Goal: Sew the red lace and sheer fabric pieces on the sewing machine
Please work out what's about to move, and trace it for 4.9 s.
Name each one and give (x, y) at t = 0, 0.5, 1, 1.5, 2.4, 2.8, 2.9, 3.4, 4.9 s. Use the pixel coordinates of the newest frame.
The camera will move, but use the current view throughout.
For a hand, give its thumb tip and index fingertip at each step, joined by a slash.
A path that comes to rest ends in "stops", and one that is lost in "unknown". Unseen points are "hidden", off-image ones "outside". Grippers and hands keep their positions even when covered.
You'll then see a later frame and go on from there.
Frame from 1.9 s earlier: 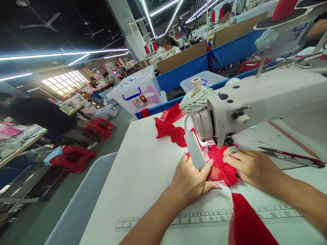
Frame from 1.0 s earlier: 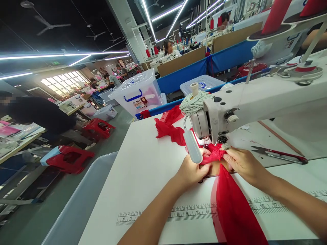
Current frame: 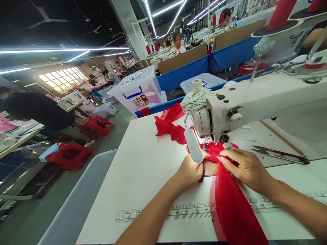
red lace and sheer fabric piece: (225, 178) (224, 178) (224, 179) (221, 169) (222, 169) (222, 170) (222, 169) (221, 167) (223, 179)
left hand: (203, 162)/(213, 164) (209, 162)/(212, 169) (212, 162)/(213, 170) (213, 167)/(214, 172) (230, 197)/(217, 168) (229, 193)/(217, 166) (228, 191)/(216, 165) (225, 184)/(211, 161) (205, 162)/(205, 168)
right hand: (222, 157)/(219, 160) (221, 161)/(216, 160) (225, 161)/(218, 160) (234, 162)/(223, 166) (239, 162)/(229, 166) (238, 161)/(229, 167) (238, 161)/(229, 167) (236, 158)/(226, 163) (225, 159)/(214, 154)

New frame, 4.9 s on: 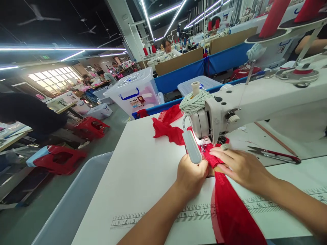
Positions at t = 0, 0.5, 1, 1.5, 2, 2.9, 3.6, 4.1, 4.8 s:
left hand: (203, 163)/(203, 169) (200, 157)/(203, 164) (204, 157)/(206, 165) (201, 157)/(207, 158) (202, 160)/(205, 163) (202, 161)/(210, 160) (215, 172)/(211, 170) (230, 192)/(211, 165) (227, 186)/(207, 159)
right hand: (222, 160)/(211, 155) (225, 156)/(213, 156) (220, 154)/(215, 155) (214, 155)/(209, 157) (214, 157)/(214, 154) (214, 156)/(212, 160) (222, 158)/(217, 162) (224, 158)/(219, 165) (224, 153)/(220, 161)

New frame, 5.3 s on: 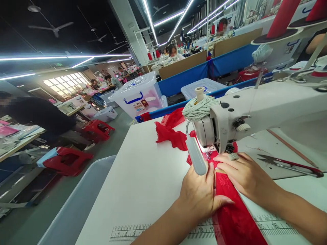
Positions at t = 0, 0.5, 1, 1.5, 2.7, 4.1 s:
red lace and sheer fabric piece: (225, 188) (226, 189) (226, 190) (228, 192) (227, 202) (242, 221)
left hand: (242, 209)/(216, 165) (246, 214)/(217, 168) (239, 201)/(213, 163) (244, 209)/(217, 171) (203, 173)/(207, 170) outside/(236, 240)
right hand: (233, 169)/(217, 171) (234, 170)/(220, 174) (232, 169)/(217, 169) (232, 171)/(219, 171) (229, 162)/(224, 165) (231, 195)/(240, 208)

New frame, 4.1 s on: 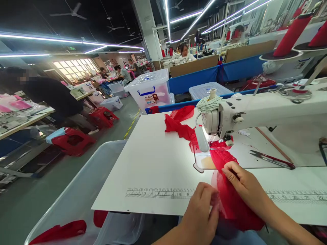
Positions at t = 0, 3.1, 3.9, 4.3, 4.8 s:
red lace and sheer fabric piece: (228, 185) (225, 182) (224, 177) (224, 183) (224, 177)
left hand: (215, 206)/(222, 196) (227, 193)/(213, 184) (208, 201)/(214, 193) (211, 173)/(208, 187) (223, 184)/(227, 193)

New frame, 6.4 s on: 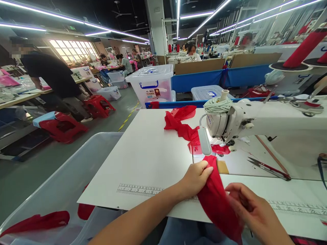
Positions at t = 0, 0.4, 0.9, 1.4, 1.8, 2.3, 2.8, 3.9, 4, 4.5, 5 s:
red lace and sheer fabric piece: (217, 193) (215, 193) (219, 195) (224, 191) (218, 187) (215, 188) (219, 181) (220, 176) stops
left hand: (213, 169)/(203, 175) (208, 170)/(209, 170) (214, 174)/(211, 178) (203, 170)/(210, 165) (203, 169)/(210, 163) (204, 171)/(213, 165) (198, 156)/(198, 159) (218, 172)/(210, 158) (218, 172)/(210, 158) (217, 172)/(210, 157) (217, 173)/(211, 154)
right hand: (228, 191)/(225, 193) (218, 184)/(219, 183) (229, 184)/(231, 180) (248, 182)/(241, 175) (228, 171)/(226, 181) (222, 171)/(211, 169) (224, 170)/(209, 165) (222, 164)/(211, 160) stops

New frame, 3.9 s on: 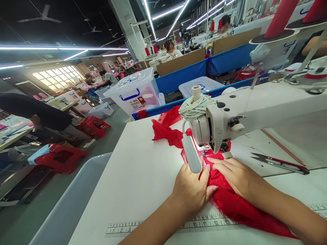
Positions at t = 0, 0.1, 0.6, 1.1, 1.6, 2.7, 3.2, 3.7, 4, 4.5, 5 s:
left hand: (220, 187)/(208, 167) (219, 187)/(208, 167) (218, 186)/(208, 165) (218, 188)/(208, 162) (220, 193)/(212, 174) (221, 197)/(210, 167) (221, 195)/(210, 170) (226, 205)/(211, 169) (223, 198)/(209, 166) (220, 193)/(210, 172) (229, 208)/(211, 172)
right hand: (223, 173)/(210, 170) (222, 172)/(210, 169) (223, 171)/(209, 168) (222, 171)/(210, 169) (229, 176)/(222, 184) (235, 172)/(220, 174) (235, 173)/(217, 175) (234, 171)/(217, 174) (234, 168)/(217, 171) (230, 173)/(214, 176) (232, 172)/(215, 174)

